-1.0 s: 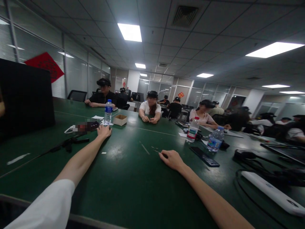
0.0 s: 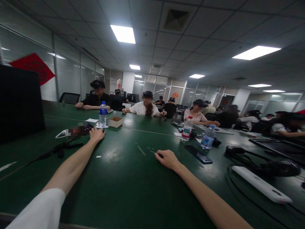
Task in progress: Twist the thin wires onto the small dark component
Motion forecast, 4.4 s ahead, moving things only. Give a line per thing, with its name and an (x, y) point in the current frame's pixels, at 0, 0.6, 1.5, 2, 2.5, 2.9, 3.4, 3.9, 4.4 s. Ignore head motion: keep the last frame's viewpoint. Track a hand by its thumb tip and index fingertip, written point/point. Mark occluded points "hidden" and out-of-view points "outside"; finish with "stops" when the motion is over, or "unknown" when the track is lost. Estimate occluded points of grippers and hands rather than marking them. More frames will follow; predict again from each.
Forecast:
small dark component: (103, 131) (103, 131) (145, 148) (147, 150) (148, 150) (147, 150) (147, 149) stops
left hand: (105, 131)/(102, 131) (105, 131)/(101, 130) (149, 151)/(148, 148) (151, 152)/(151, 150) (151, 152)/(151, 150) (151, 153)/(151, 150) (151, 151)/(151, 150) stops

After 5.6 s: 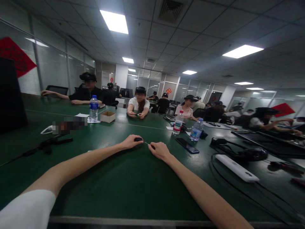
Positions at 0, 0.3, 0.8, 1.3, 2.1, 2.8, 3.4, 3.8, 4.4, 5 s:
small dark component: (138, 139) (138, 140) (138, 140) (140, 143) stops

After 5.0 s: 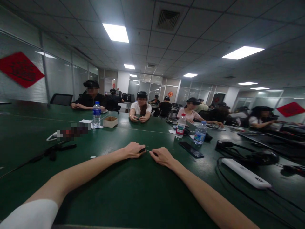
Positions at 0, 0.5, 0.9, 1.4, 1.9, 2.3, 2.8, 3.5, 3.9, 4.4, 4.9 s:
small black-handled screwdriver: (152, 152) (147, 158) (150, 150) stops
right hand: (150, 152)/(154, 156) (147, 158)/(151, 160) (149, 150)/(152, 154) stops

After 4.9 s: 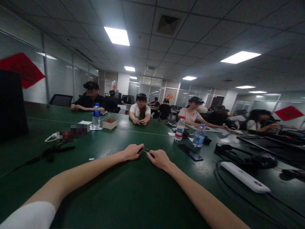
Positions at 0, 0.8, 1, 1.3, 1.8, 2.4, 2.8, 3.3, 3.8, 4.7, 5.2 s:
small black-handled screwdriver: (149, 153) (151, 153) (150, 154) (150, 153) (150, 152) (150, 153) (149, 154) (143, 162) (150, 151) stops
right hand: (147, 153)/(151, 157) (148, 152)/(151, 156) (149, 153)/(152, 157) (148, 153)/(151, 156) (148, 152)/(151, 157) (148, 153)/(151, 157) (147, 154)/(151, 157) (143, 161)/(147, 163) (151, 152)/(152, 155) (149, 154)/(147, 150) (149, 154)/(148, 151)

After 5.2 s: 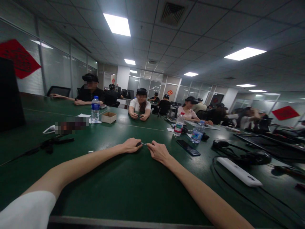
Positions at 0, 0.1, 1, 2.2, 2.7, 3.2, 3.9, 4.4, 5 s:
small black-handled screwdriver: (148, 146) (148, 146) (140, 149) (148, 147) (148, 147) (150, 146) stops
right hand: (149, 148)/(148, 145) (149, 148)/(148, 146) (139, 151)/(139, 151) (148, 147)/(150, 149) (148, 148)/(150, 149) (149, 145)/(151, 147) stops

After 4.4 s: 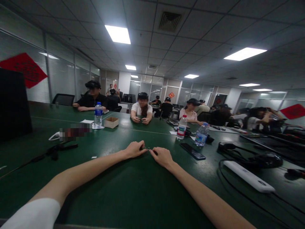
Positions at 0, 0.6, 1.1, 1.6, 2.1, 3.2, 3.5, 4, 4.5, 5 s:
left hand: (147, 150)/(143, 148) (145, 150)/(144, 146) (146, 149)/(143, 146) (143, 144)/(139, 143) (146, 150)/(144, 147) (146, 153)/(145, 147) (146, 149)/(145, 147) (148, 149)/(145, 148) (147, 152)/(144, 150) (147, 151)/(144, 151)

